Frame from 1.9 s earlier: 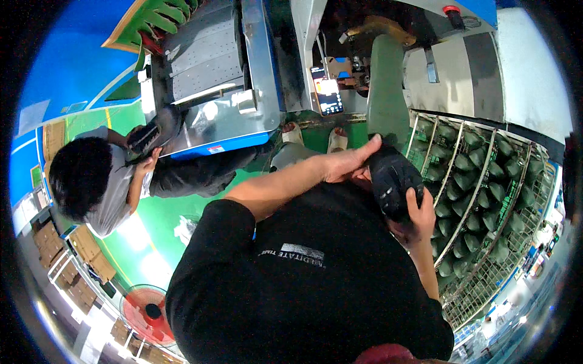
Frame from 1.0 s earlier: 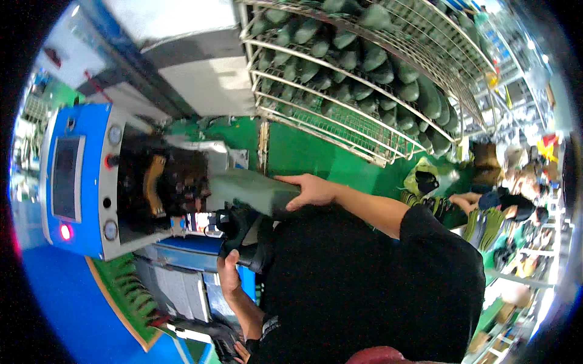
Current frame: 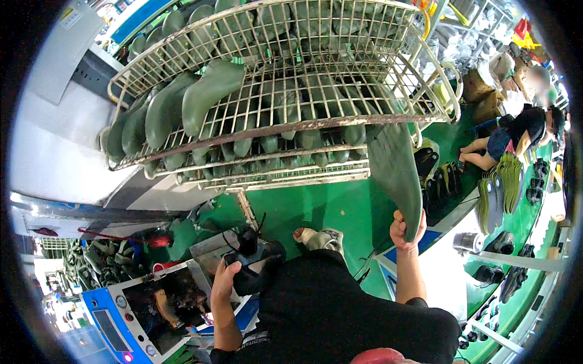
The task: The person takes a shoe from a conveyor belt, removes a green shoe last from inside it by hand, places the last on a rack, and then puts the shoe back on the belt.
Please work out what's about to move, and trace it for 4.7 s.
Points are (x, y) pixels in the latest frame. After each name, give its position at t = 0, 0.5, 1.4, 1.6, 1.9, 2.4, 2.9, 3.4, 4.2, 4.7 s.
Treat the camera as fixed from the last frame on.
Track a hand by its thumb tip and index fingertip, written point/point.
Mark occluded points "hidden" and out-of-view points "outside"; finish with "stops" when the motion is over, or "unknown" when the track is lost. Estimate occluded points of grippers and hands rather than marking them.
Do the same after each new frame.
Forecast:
black and grey shoe: (255, 264) (265, 250) (254, 260) (250, 258) (254, 254) (255, 250) (244, 263) (241, 279) outside outside
green shoe last: (395, 164) (414, 126) (359, 119) (354, 126) (364, 152) (365, 152) (348, 124) (352, 124) hidden hidden
left hand: (239, 263)/(238, 254) (241, 253)/(239, 244) (234, 270)/(234, 259) (230, 271)/(229, 261) (230, 261)/(230, 255) (233, 257)/(232, 248) (226, 268)/(224, 257) (225, 281)/(232, 275) (250, 354)/(251, 343) outside
right hand: (423, 210)/(407, 203) (422, 144)/(413, 132) (349, 136)/(365, 130) (371, 141)/(371, 142) (388, 178)/(387, 171) (390, 179)/(390, 170) (342, 136)/(352, 122) (350, 126)/(379, 118) (239, 235)/(243, 231) (240, 292)/(233, 287)

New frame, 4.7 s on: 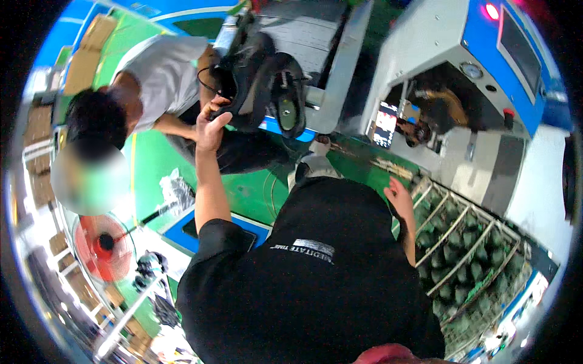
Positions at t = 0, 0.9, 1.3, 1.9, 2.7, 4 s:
black and grey shoe: (287, 94) (288, 97) (362, 120) (443, 206) (445, 198) (453, 168)
green shoe last: (287, 112) (288, 106) (341, 125) (453, 168) (441, 162) (446, 130)
left hand: (229, 114)/(224, 111) (282, 117)/(293, 112) (358, 127)/(349, 95) (429, 204)/(429, 181) (415, 205)/(418, 194) (419, 179)/(426, 161)
right hand: (385, 189)/(391, 177) (378, 198)/(386, 186) (399, 199)/(436, 153) (462, 205)/(450, 187) (459, 202)/(453, 183) (465, 156)/(481, 142)

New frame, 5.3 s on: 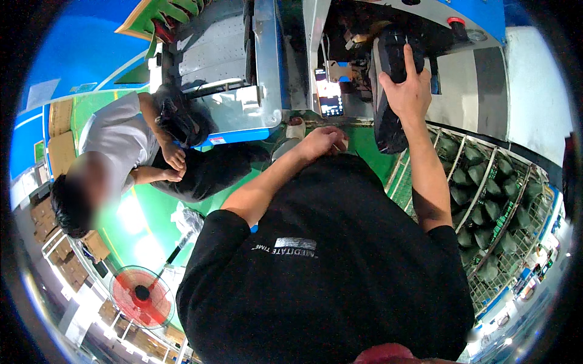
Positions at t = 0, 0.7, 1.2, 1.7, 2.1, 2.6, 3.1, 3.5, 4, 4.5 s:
black and grey shoe: (179, 115) (179, 115) (179, 115) (179, 115) (179, 115) (179, 115) (179, 115) (179, 115) (179, 115) (167, 110)
black and grey shoe: (394, 91) (392, 176) (350, 169) (397, 200) (402, 230) (409, 246) (410, 226) (365, 189) (200, 130) (196, 101)
green shoe last: hidden (394, 89) (390, 103) (422, 231) (397, 297) (395, 312) (412, 293) hidden hidden hidden
left hand: (339, 135)/(345, 139) (370, 135)/(377, 165) (355, 171)/(343, 167) (386, 227)/(384, 205) (404, 227)/(404, 222) (412, 245)/(414, 238) (418, 218)/(414, 214) (353, 172)/(349, 173) (176, 168)/(182, 145) (210, 140)/(196, 132)
right hand: (384, 75)/(406, 46) (391, 185)/(410, 175) (395, 133)/(395, 120) (413, 262)/(416, 247) (374, 313)/(379, 301) (380, 314)/(395, 305) (405, 294)/(405, 292) (417, 232)/(414, 230) (400, 161)/(396, 159) (367, 152)/(366, 152)

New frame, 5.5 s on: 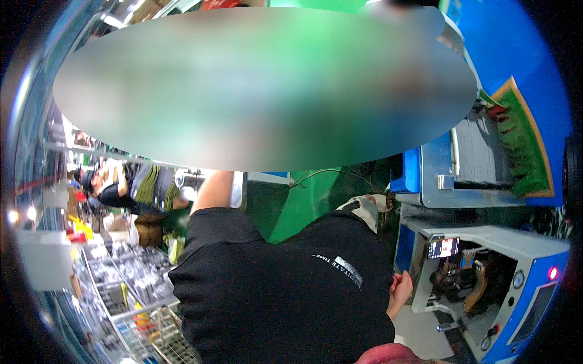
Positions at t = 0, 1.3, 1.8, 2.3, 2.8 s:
left hand: (273, 154)/(264, 139) (381, 150)/(375, 152) (372, 171)/(365, 171) (365, 175)/(364, 175) (377, 183)/(374, 181)
right hand: (406, 272)/(401, 272) (412, 261)/(424, 260) (429, 263)/(433, 267) (414, 270)/(421, 272) (425, 262)/(434, 258)

